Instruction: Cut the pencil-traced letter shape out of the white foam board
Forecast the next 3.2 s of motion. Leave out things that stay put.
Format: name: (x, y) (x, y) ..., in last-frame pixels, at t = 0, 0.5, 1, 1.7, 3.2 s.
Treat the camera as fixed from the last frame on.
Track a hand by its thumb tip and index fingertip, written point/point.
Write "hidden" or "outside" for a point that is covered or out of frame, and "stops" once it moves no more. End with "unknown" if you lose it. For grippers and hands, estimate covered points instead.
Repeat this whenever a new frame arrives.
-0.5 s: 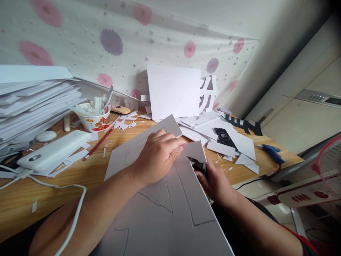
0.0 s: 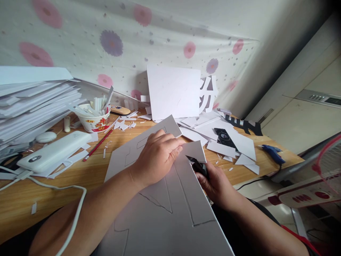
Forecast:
white foam board with pencil-traced letter: (159, 193) (158, 192) (155, 188) (153, 187) (156, 158)
black utility knife: (200, 167) (200, 167) (207, 169) (213, 155) (221, 165)
left hand: (181, 146)/(185, 147) (181, 146)/(185, 148) (175, 141)/(179, 143) (182, 150)/(183, 150) (135, 114)/(131, 123)
right hand: (193, 173)/(196, 176) (195, 175)/(200, 178) (198, 171)/(197, 167) (202, 152)/(195, 151) (214, 173)/(209, 164)

